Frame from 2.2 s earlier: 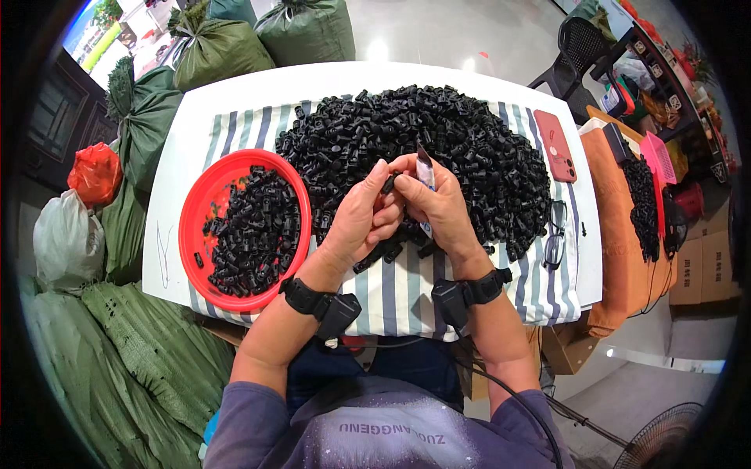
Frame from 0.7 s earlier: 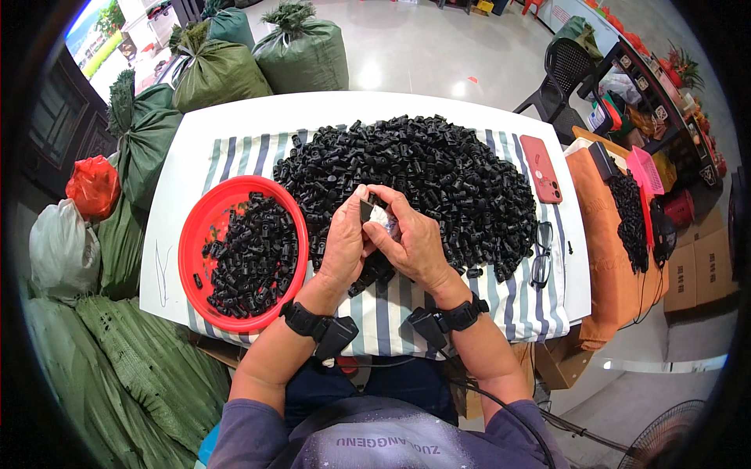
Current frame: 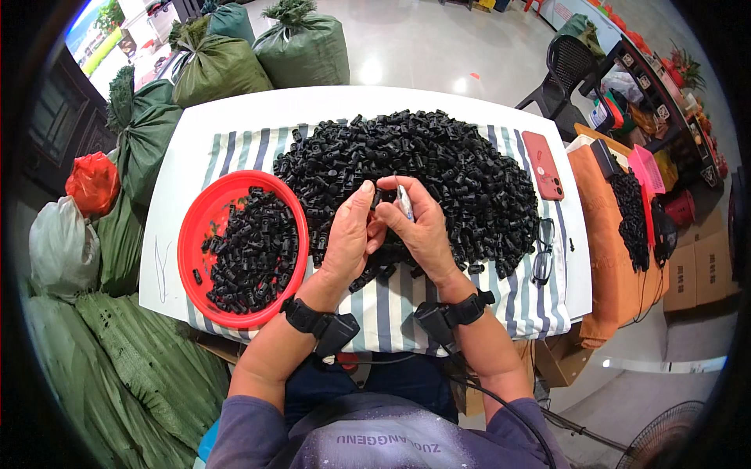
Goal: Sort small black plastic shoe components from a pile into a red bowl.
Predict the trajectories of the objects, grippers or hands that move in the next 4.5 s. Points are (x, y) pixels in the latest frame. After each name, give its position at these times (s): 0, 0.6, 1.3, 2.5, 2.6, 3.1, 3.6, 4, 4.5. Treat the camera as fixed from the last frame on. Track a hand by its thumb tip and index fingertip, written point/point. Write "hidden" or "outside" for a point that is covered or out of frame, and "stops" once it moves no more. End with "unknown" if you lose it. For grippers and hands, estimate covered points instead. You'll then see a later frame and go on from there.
small utility knife with white wrapped handle: (404, 203) (401, 203) (416, 198) (427, 187) (429, 186) (417, 197) stops
small black plastic shoe component: hidden hidden hidden hidden (403, 189) (391, 202) (386, 201) stops
left hand: (364, 183)/(379, 208) (372, 188)/(398, 200) (371, 185)/(399, 204) (365, 173)/(381, 190) (378, 182)/(394, 202) (384, 188)/(412, 196) (374, 184)/(389, 207) (373, 183)/(386, 207) (373, 182)/(395, 210)
right hand: (381, 205)/(385, 187) (379, 205)/(388, 201) (395, 193)/(394, 195) (406, 187)/(403, 192) (411, 185)/(404, 193) (394, 194)/(392, 195) (395, 193)/(395, 193) (392, 199)/(397, 204) (393, 199)/(391, 197)

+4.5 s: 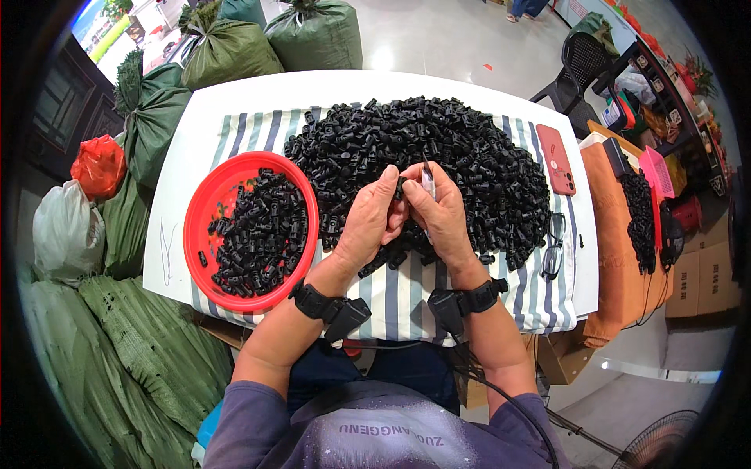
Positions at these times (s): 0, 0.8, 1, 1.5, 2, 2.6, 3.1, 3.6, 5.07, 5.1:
small utility knife with white wrapped handle: (428, 183) (426, 180) (434, 177) (432, 179) (422, 186) (419, 194) (428, 185) (399, 194) (419, 188) (421, 187)
small black plastic shoe component: (399, 188) (401, 187) (400, 188) (397, 192) (395, 195) (394, 186) (398, 192) (382, 181) (394, 184) (396, 184)
left hand: (388, 166)/(409, 196) (394, 169)/(409, 198) (400, 173)/(410, 199) (408, 186)/(402, 206) (387, 171)/(409, 194) (381, 165)/(401, 195) (390, 169)/(418, 191) (372, 161)/(390, 181) (378, 165)/(398, 195) (382, 167)/(402, 197)
right hand: (408, 183)/(406, 182) (409, 181)/(410, 183) (415, 177)/(415, 181) (415, 179)/(418, 191) (399, 189)/(402, 187) (392, 194)/(394, 176) (404, 185)/(402, 184) (389, 199)/(392, 167) (396, 191)/(395, 173) (398, 190)/(396, 175)

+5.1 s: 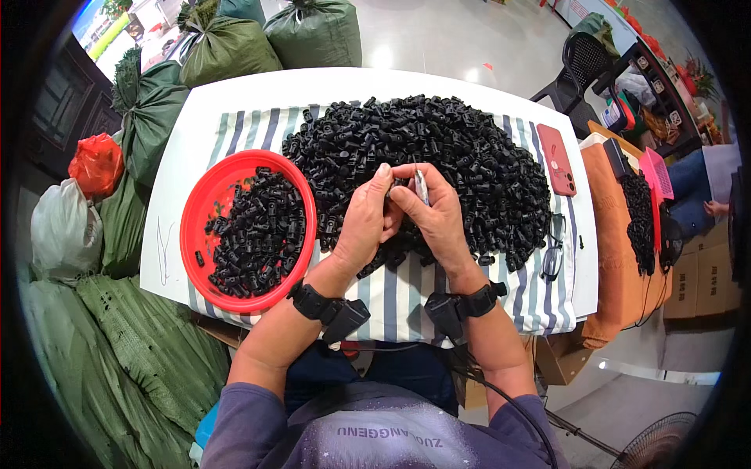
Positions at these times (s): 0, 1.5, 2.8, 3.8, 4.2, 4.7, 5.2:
small utility knife with white wrapped handle: (420, 188) (391, 195) (432, 180) (391, 195) (442, 173) (437, 173) (432, 177)
left hand: (380, 166)/(400, 197) (370, 160)/(390, 179) (395, 172)/(415, 191) (278, 167)/(295, 164) (381, 161)/(396, 181) (396, 170)/(414, 191) (396, 172)/(413, 187)
right hand: (396, 190)/(395, 175) (381, 201)/(389, 169) (410, 177)/(408, 185) (387, 203)/(405, 193) (421, 173)/(413, 177) (417, 174)/(407, 175) (413, 175)/(403, 174)

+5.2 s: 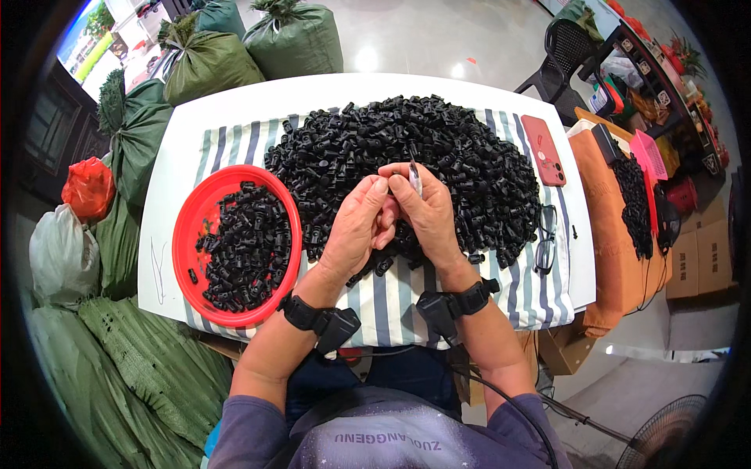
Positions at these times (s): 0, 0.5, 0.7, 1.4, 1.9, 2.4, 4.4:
small utility knife with white wrapped handle: (414, 179) (413, 184) (415, 184) (381, 194) stops
small black plastic shoe component: (388, 188) (385, 196) (388, 196) (370, 176) stops
left hand: (377, 177)/(396, 190) (376, 174)/(387, 204) (376, 171)/(390, 201) (356, 167)/(376, 182) (357, 170)/(378, 182) stops
right hand: (394, 179)/(385, 179) (391, 182)/(386, 188) (391, 182)/(387, 187) (369, 203)/(377, 165) stops

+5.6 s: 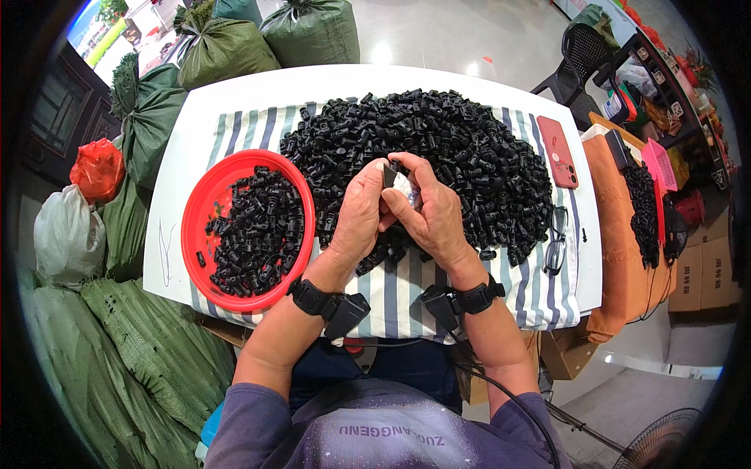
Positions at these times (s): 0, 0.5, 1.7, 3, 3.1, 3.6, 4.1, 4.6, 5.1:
small utility knife with white wrapped handle: (400, 184) (430, 177) (414, 181) (363, 296) (350, 310) (342, 360) (392, 319) hidden hidden
green and white cardboard box: (224, 331) (224, 331) (224, 331) (229, 318) (226, 325) (219, 398) outside (648, 400) (557, 184)
left hand: (378, 162)/(400, 171) (398, 167)/(417, 184) (211, 262)/(227, 255) (247, 325)/(247, 325) (243, 330)/(242, 333) (202, 394)/(201, 393) outside unknown
right hand: (387, 190)/(398, 160) (407, 173)/(412, 175) (397, 185)/(409, 176) (341, 293)/(343, 285) (330, 308)/(327, 299) (327, 370)/(324, 354) (371, 330)/(356, 314) (520, 250)/(493, 238) (573, 270)/(555, 257)

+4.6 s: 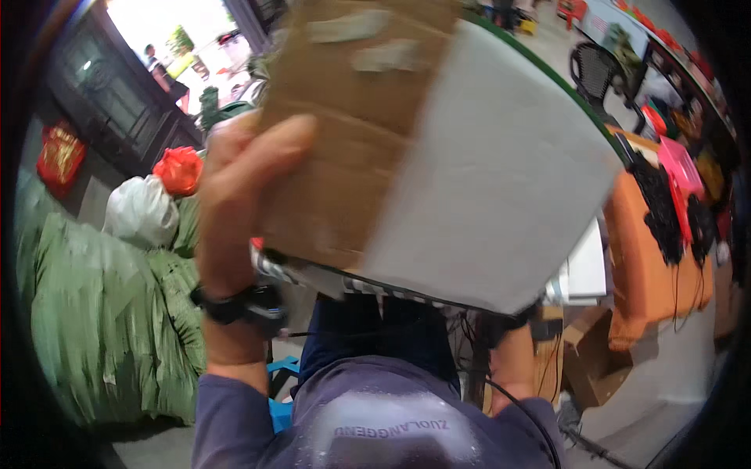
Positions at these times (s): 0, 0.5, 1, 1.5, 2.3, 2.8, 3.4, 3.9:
small utility knife with white wrapped handle: hidden hidden hidden hidden (546, 35) (557, 28) (422, 162) (418, 219)
green and white cardboard box: (428, 158) (514, 164) (465, 140) (432, 126) (408, 120) (394, 123) (169, 226) (196, 331)
left hand: (289, 129)/(313, 118) (417, 112)/(431, 122) (367, 126)/(395, 138) (352, 136)/(383, 145) (335, 140)/(370, 132) (316, 129)/(350, 117) (96, 255)/(95, 232) (191, 321)/(188, 318)
right hand: (501, 227)/(480, 221) (570, 258)/(554, 249) (588, 173)/(583, 164) (558, 116)/(560, 108) (511, 38)/(513, 41) (508, 19)/(517, 29) (398, 164)/(397, 148) (392, 219)/(388, 210)

